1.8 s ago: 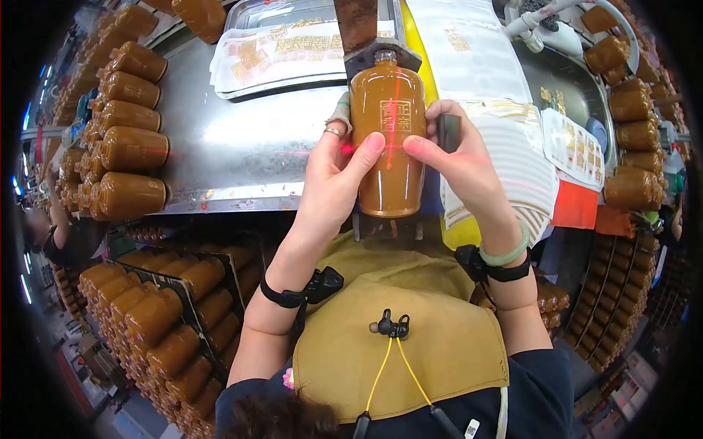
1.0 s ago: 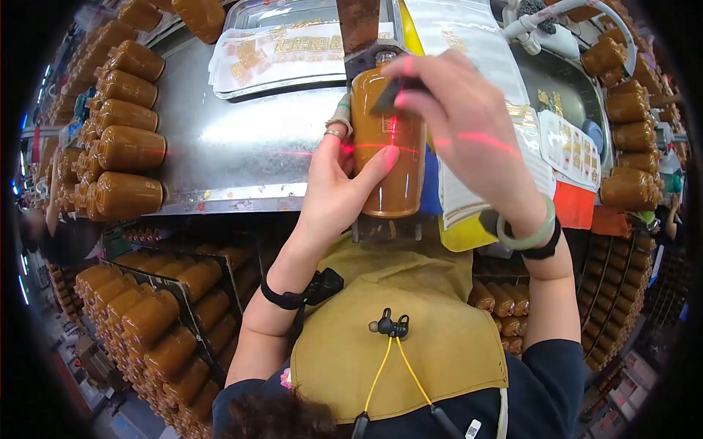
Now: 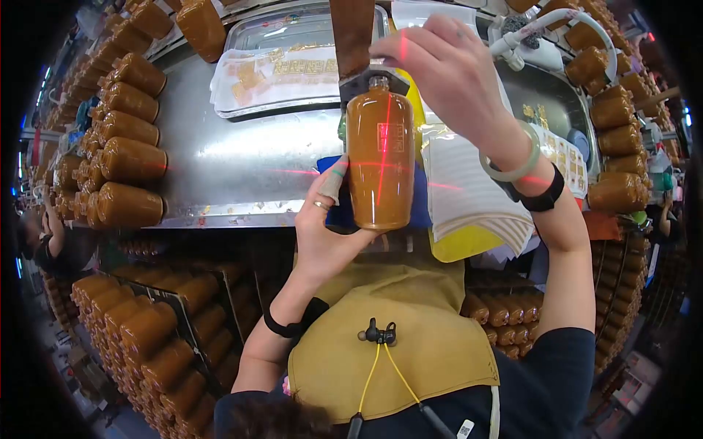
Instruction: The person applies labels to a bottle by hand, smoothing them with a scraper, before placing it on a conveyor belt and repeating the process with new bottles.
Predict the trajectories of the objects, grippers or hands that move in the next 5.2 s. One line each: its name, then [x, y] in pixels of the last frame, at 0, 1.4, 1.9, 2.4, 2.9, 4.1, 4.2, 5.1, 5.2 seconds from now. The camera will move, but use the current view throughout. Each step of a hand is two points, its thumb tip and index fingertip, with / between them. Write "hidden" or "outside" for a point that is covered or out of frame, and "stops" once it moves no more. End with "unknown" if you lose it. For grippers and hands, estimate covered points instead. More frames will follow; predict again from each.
brown ceramic bottle with gold label: [381, 157] [214, 108] [148, 72] stops
brown ceramic bottle: [202, 30] [202, 30] [202, 30] [202, 26] [167, 94] [276, 142] stops
brown ceramic bottle: hidden [66, 65] [66, 65] [66, 65] [66, 65] outside outside [132, 94] [137, 97]
brown ceramic bottle: hidden outside outside outside outside outside outside [161, 44] [166, 55]
brown ceramic bottle: hidden outside outside outside outside outside outside [172, 2] [175, 11]
dark flat scraper: [381, 60] [543, 101] [515, 44] hidden hidden hidden hidden hidden hidden
left hand: [380, 218]/[348, 161] [215, 101]/[193, 85] [158, 53]/[126, 75] [213, 4]/[182, 6] [190, 88]/[151, 63] outside outside [157, 86]/[125, 81] [161, 90]/[131, 84]
right hand: [403, 66]/[388, 52] [565, 123]/[568, 92] [494, 44]/[501, 25] outside outside outside outside [162, 29]/[161, 25] [162, 43]/[163, 35]

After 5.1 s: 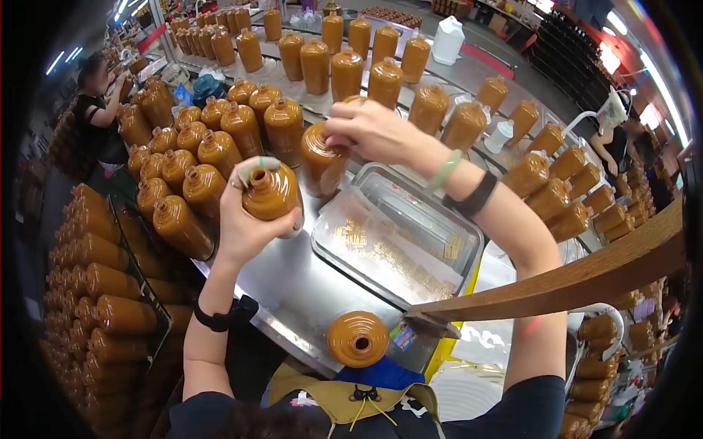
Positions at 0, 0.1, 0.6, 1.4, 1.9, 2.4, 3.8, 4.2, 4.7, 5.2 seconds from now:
brown ceramic bottle: [358, 338] [358, 338] [358, 338] [358, 338] [358, 338] [358, 338] [358, 338] [358, 338] [358, 338] [326, 332]
brown ceramic bottle: [355, 113] [349, 119] [353, 141] stops
brown ceramic bottle: [315, 68] [315, 68] [315, 68] [436, 122] [433, 162] [254, 267] [255, 252] stops
brown ceramic bottle: [346, 75] [346, 75] [346, 75] [346, 75] [518, 181] outside [267, 323] [293, 391] [397, 429] [420, 392]
brown ceramic bottle: [383, 85] [383, 85] [383, 85] [383, 85] [540, 206] outside [301, 289] [302, 269] stops
left hand: [297, 210]/[272, 167] [297, 212]/[274, 172] [303, 212]/[276, 170] [458, 126]/[434, 90] [468, 189]/[449, 127] [269, 287]/[238, 250] [295, 332]/[246, 296] [290, 413]/[284, 350] [404, 416]/[408, 377] [351, 362]/[317, 321]
right hand: [333, 143]/[335, 135] [321, 150]/[326, 141] [370, 111]/[364, 102] [498, 137]/[496, 112] [518, 153]/[521, 157] [573, 345]/[577, 342] [241, 328]/[241, 316] [387, 384]/[385, 364] [397, 430]/[415, 395] [401, 398]/[431, 357]

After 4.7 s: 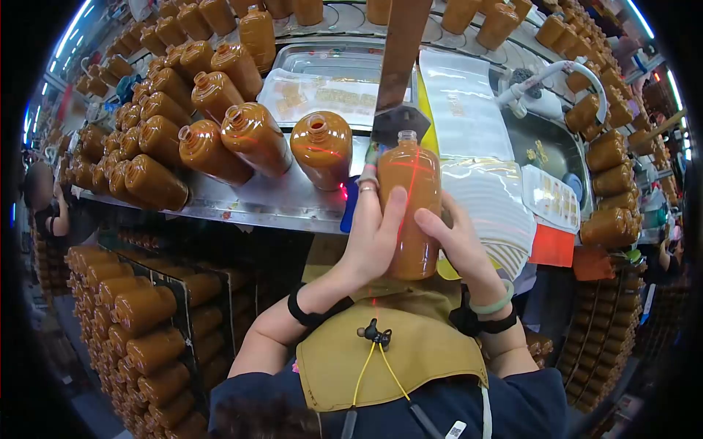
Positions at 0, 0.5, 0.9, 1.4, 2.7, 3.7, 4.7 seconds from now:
brown ceramic bottle: [322, 149] [296, 167] [293, 222] [401, 202] [404, 178] stops
brown ceramic bottle: [409, 209] [399, 142] [303, 114] [304, 123] stops
thin gold decal strip: hidden hidden hidden hidden [467, 238] [402, 233] [398, 233]
left hand: [407, 192]/[391, 161] [334, 183]/[283, 161] [309, 253]/[265, 201] [388, 189]/[384, 166] [400, 230]/[376, 171] [387, 228]/[372, 186] [379, 233]/[362, 192]
right hand: [414, 219]/[415, 185] [388, 168]/[398, 126] [298, 154]/[323, 98] [408, 187]/[415, 152] [484, 233]/[485, 231] [416, 232]/[423, 233] [415, 231]/[424, 234]

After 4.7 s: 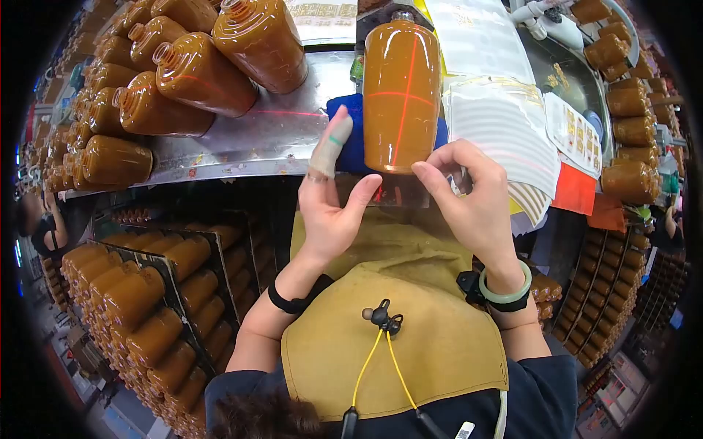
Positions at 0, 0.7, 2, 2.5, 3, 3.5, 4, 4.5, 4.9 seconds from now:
dark flat scraper: [460, 180] [482, 179] [488, 194] [480, 177] [474, 176] stops
thin gold decal strip: [400, 171] [418, 169] [413, 176] [417, 170] [411, 170] [409, 171] [408, 171] [411, 171] [419, 171]
left hand: [374, 172]/[345, 118] [378, 164]/[381, 152] [373, 160]/[370, 138] [375, 165]/[386, 156] [381, 161]/[379, 155] [383, 161]/[374, 146] [383, 162]/[374, 148] [389, 164]/[384, 146] [391, 159]/[395, 162]
right hand: [424, 168]/[435, 171] [449, 177]/[450, 175] [452, 187]/[454, 191] [451, 167]/[453, 172] [444, 168]/[447, 171] [439, 171]/[443, 173] stops

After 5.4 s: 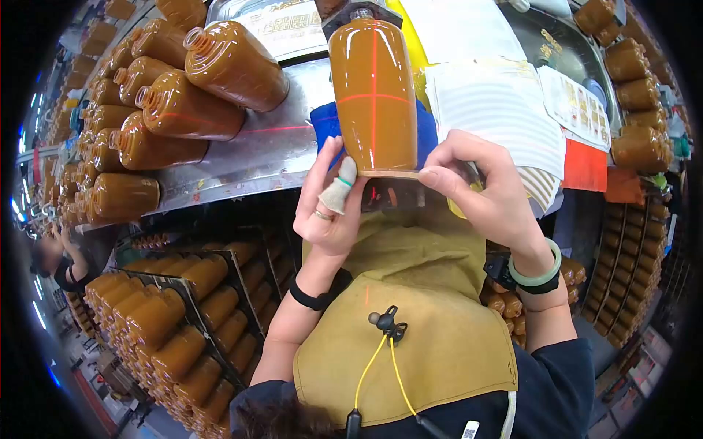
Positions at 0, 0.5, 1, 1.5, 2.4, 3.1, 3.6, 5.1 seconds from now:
dark flat scraper: [469, 176] [490, 184] [501, 172] [484, 171] [469, 168] [460, 165] [445, 157] [435, 170]
thin gold decal strip: [391, 175] [402, 174] [417, 170] [407, 167] [405, 169] [399, 169] [385, 172] [394, 172]
left hand: [361, 168]/[333, 142] [366, 172]/[345, 150] [360, 166]/[349, 147] [364, 169]/[342, 149] [373, 165]/[371, 167] [376, 168]/[374, 155] [366, 169]/[345, 147] [386, 173]/[355, 141]
right hand: [428, 175]/[434, 177] [437, 187]/[441, 186] [465, 168]/[474, 170] [447, 168]/[452, 169] [433, 169]/[437, 165] [421, 166]/[429, 163] [402, 162]/[420, 158] [448, 151]/[446, 130]

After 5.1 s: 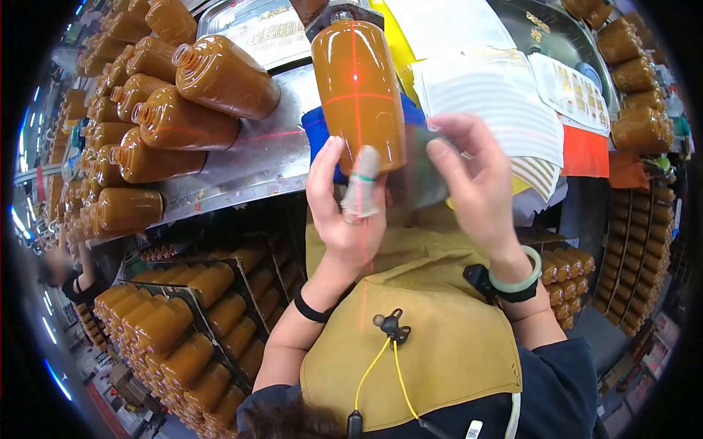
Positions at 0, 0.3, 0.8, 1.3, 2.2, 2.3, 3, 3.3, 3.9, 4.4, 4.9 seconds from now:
dark flat scraper: [423, 165] [426, 173] [506, 104] [470, 28] hidden hidden [513, 13] [423, 49] [402, 29] [405, 28] [415, 63]
thin gold decal strip: [382, 170] [379, 171] [374, 171] [375, 170] [374, 172] [374, 171] [371, 169] [366, 168] [367, 165] stops
clear decal label with gold and red print: hidden hidden hidden hidden hidden hidden [481, 22] [364, 71] [357, 70] [354, 68] [356, 75]
left hand: [376, 172]/[339, 141] [384, 162]/[346, 120] [378, 162]/[322, 104] [366, 160]/[322, 101] [366, 162]/[321, 101] [366, 160]/[322, 101] [371, 162]/[322, 98] [376, 162]/[308, 79] [361, 93]/[325, 60] [356, 93]/[325, 54] [340, 64]/[320, 48]
right hand: [435, 145]/[432, 124] [434, 154]/[435, 137] [489, 68]/[477, 69] [476, 33]/[450, 18] [529, 19]/[533, 29] [522, 41]/[535, 44] [478, 8]/[474, 1] [369, 58]/[366, 46] [357, 34]/[355, 32] [355, 26]/[351, 23] [363, 64]/[377, 30]

